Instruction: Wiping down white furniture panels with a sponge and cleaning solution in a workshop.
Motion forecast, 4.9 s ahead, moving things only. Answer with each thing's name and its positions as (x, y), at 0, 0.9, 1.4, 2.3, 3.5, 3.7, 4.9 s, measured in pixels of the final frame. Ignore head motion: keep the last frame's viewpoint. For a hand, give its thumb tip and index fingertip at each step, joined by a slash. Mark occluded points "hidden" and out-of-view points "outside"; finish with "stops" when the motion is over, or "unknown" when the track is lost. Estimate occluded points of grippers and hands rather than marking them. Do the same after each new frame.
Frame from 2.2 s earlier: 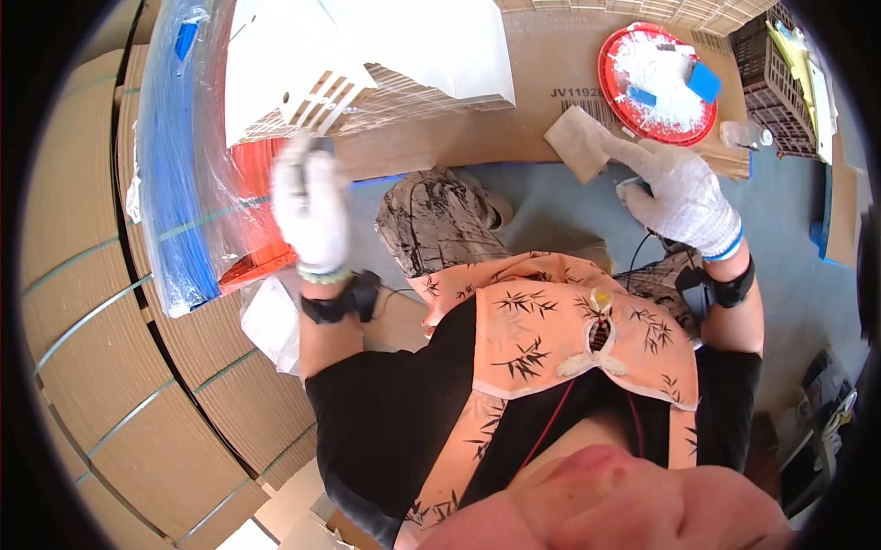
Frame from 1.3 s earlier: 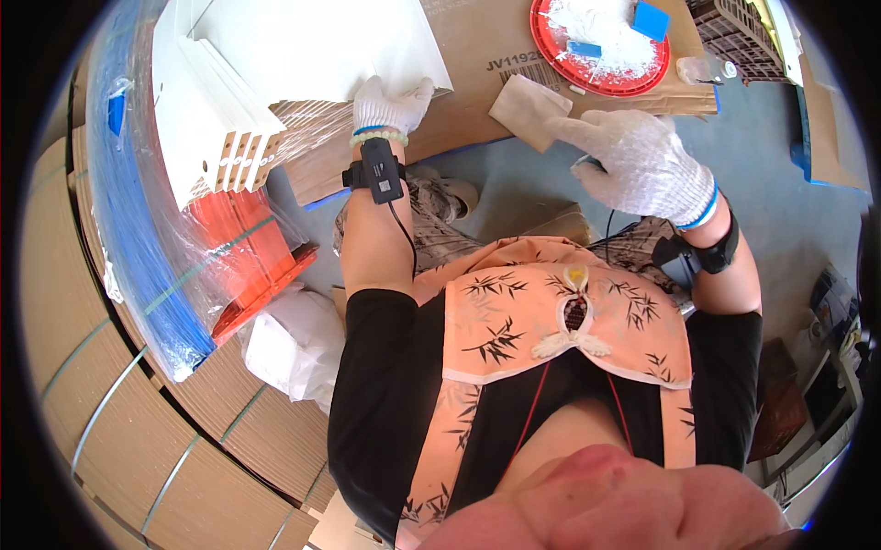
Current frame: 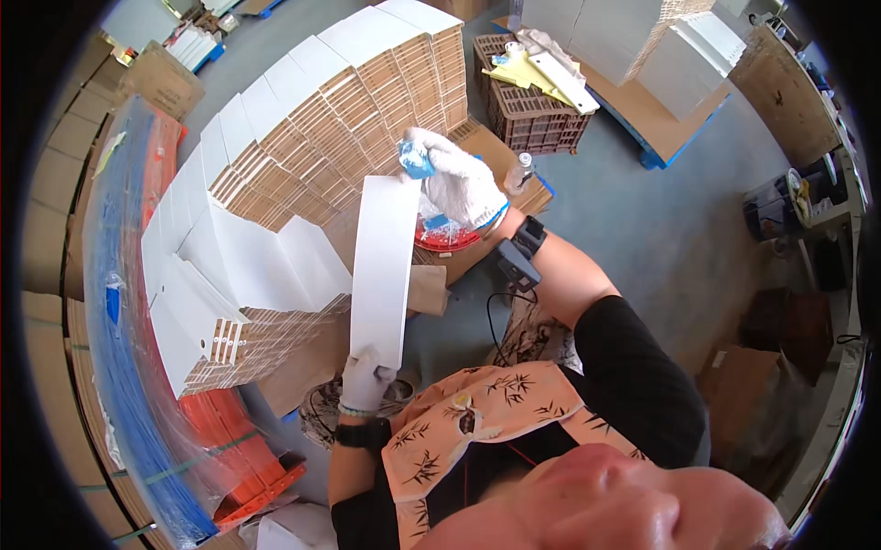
small blue scraper: (414, 159) (419, 257) (422, 248) (397, 307) (413, 181) (415, 179) (394, 191)
long white furniture panel: (383, 268) (391, 365) (412, 359) (376, 247) (386, 275) (390, 274) (432, 288)
left hand: (370, 347)/(378, 349) (386, 456)/(396, 400) (372, 366)/(437, 350) (340, 267)/(398, 251) (351, 290)/(409, 274) (360, 295)/(414, 276) (409, 313)/(450, 305)
right hand: (437, 153)/(412, 135) (437, 249)/(409, 231) (443, 238)/(412, 220) (405, 286)/(368, 282) (423, 164)/(369, 152) (431, 158)/(383, 142) (412, 188)/(401, 176)

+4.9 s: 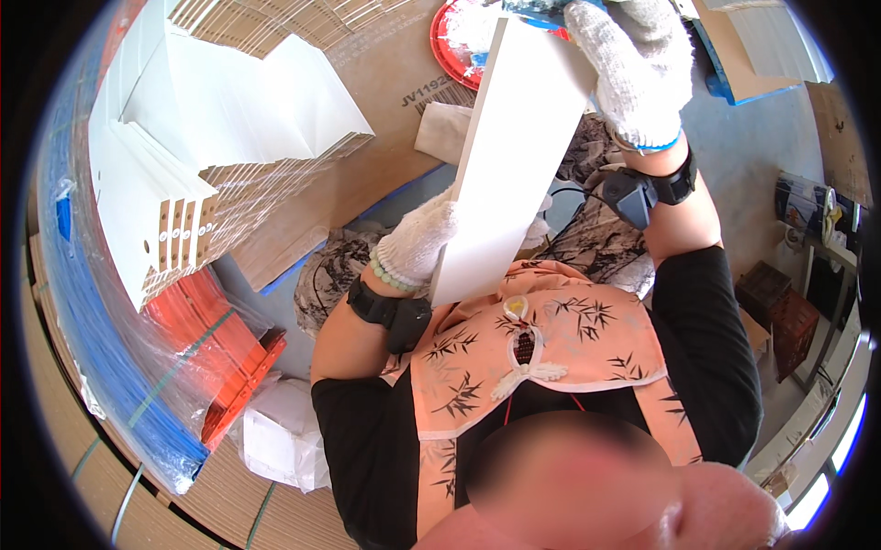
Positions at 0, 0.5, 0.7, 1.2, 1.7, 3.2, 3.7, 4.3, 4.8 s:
small blue scraper: (537, 10) (556, 10) (557, 14) (560, 17) hidden (487, 92) (479, 148) (480, 158) (474, 159)
long white furniture panel: (512, 158) (513, 160) (512, 160) (513, 159) (512, 160) (375, 149) (367, 151) (368, 159) (373, 158)
left hand: (481, 192)/(523, 182) (472, 189)/(522, 177) (463, 193)/(523, 176) (471, 193)/(518, 182) (474, 189)/(525, 182) (257, 110)/(363, 42) (255, 107)/(343, 44) (244, 120)/(328, 43) (245, 120)/(333, 45)
right hand: (576, 19)/outside outside outside outside (565, 15)/outside (515, 79)/(508, 67) (505, 163)/(495, 141) (511, 167)/(499, 148) (507, 169)/(493, 150)

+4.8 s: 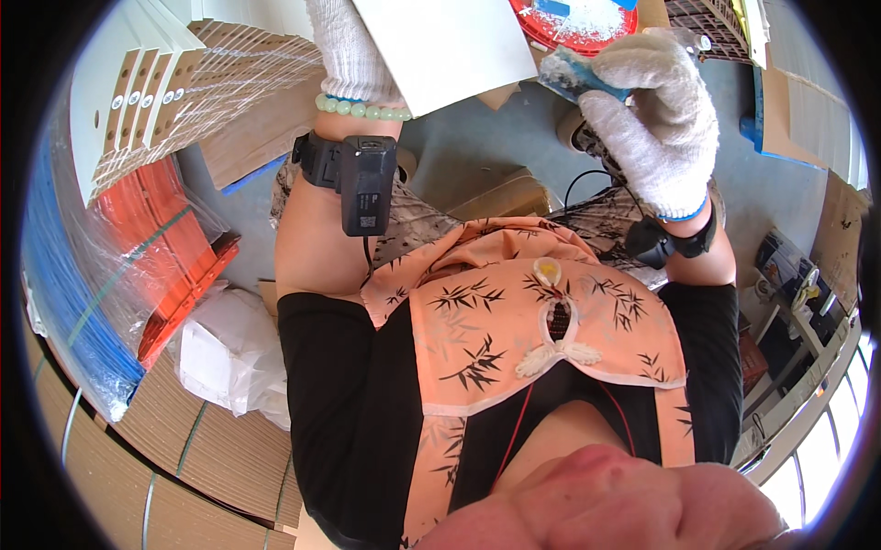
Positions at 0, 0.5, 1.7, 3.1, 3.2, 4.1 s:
small blue scraper: (571, 77) (576, 79) (518, 157) (613, 115) (628, 105) (598, 79)
long white furniture panel: (443, 36) (450, 39) (494, 44) (511, 68) (530, 78) (314, 35)
left hand: outside outside outside outside outside/(626, 14) (187, 114)/outside
right hand: (596, 102)/(605, 76) (598, 108)/(608, 82) (559, 128)/(514, 117) (641, 59)/(559, 29) (649, 64)/(564, 30) (643, 86)/(623, 59)

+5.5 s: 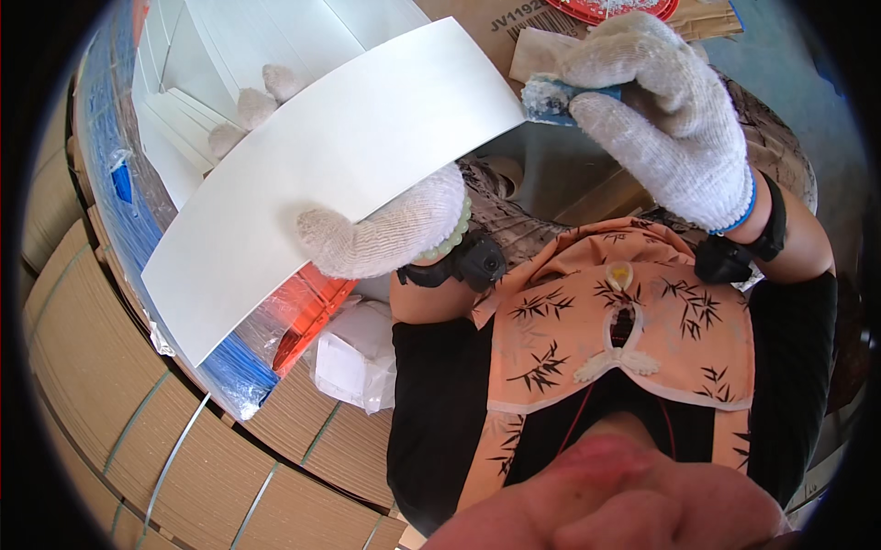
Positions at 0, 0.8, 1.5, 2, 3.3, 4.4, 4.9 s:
small blue scraper: (557, 100) (555, 90) (551, 95) (557, 88) outside outside outside
long white furniture panel: (324, 165) (327, 161) (323, 165) (329, 154) (499, 45) (260, 197) (187, 150)
left hand: (268, 236)/(240, 153) (281, 220)/(242, 149) (271, 216)/(246, 151) (294, 199)/(244, 118) (424, 12)/(428, 10) (188, 222)/(193, 175) (159, 184)/(167, 160)
right hand: (586, 107)/(578, 80) (575, 111)/(575, 84) (570, 107)/(582, 76) (578, 101)/(582, 75) outside outside outside

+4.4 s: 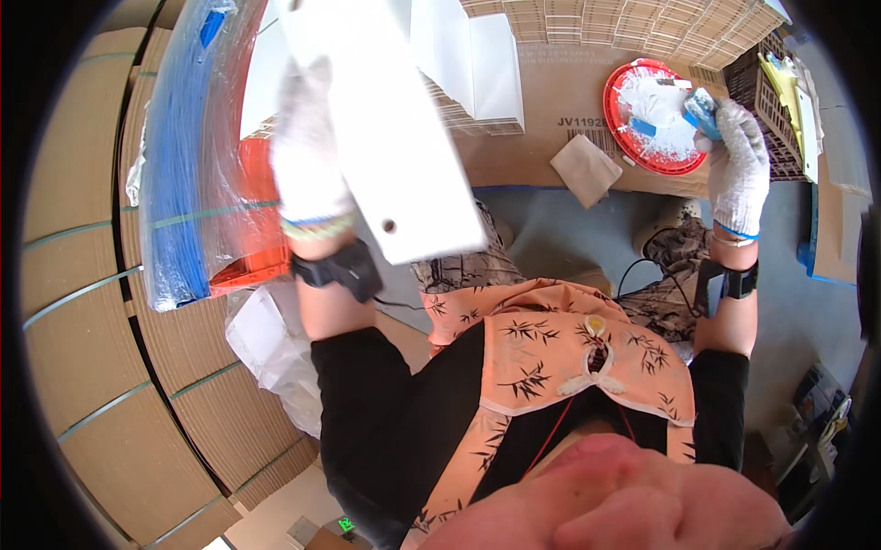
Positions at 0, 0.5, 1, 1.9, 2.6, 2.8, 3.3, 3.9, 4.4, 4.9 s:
small blue scraper: (702, 115) (694, 109) (684, 125) (649, 134) (652, 145) (654, 147) (652, 128) (614, 187) (742, 116) (721, 117)
long white furniture panel: (379, 110) (302, 39) stops
long white furniture panel: (493, 65) (493, 65) (493, 65) (493, 65) (507, 74) (499, 64) (571, 72) (602, 147) (630, 148) (645, 180)
left hand: (311, 77)/(335, 52) (263, 43)/(277, 33) (328, 107)/(289, 76) (475, 107)/(490, 111) (472, 114)/(471, 111) (450, 96)/(459, 91) (549, 129)/(556, 124) (593, 165)/(602, 141) (585, 191)/(603, 162) (615, 195)/(630, 186)
right hand: (727, 117)/(720, 104) (716, 111)/(708, 99) (709, 123)/(697, 105) (674, 131)/(663, 116) (671, 141)/(664, 135) (670, 145)/(662, 134) (672, 126)/(655, 105) (639, 182)/(622, 153) (769, 114)/(750, 82) (769, 102)/(753, 68)

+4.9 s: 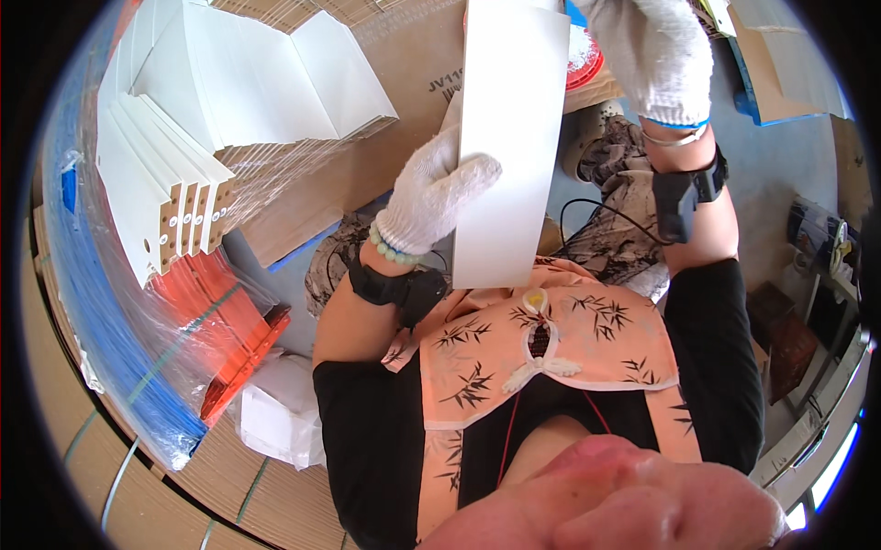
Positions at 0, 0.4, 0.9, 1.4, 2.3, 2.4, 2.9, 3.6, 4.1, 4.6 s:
small blue scraper: (578, 11) (587, 14) (598, 19) (580, 24) (577, 25) (559, 28) (558, 21) (556, 10) outside outside
long white furniture panel: (509, 137) (538, 162) (539, 166) (538, 162) (540, 160) (534, 160) (539, 162) (536, 171) (524, 178) (512, 168)
left hand: (491, 161)/(507, 138) (514, 198)/(523, 176) (516, 216)/(527, 185) (514, 213)/(523, 187) (514, 213)/(528, 186) (510, 212)/(524, 188) (511, 221)/(524, 185) (508, 218)/(526, 191) (486, 207)/(530, 195) (441, 147)/(539, 183)
right hand: outside outside outside (604, 15)/outside (605, 24)/(604, 12) (587, 22)/(583, 13) (584, 24)/(573, 10) (586, 31)/(594, 15) (544, 7)/(555, 3) outside

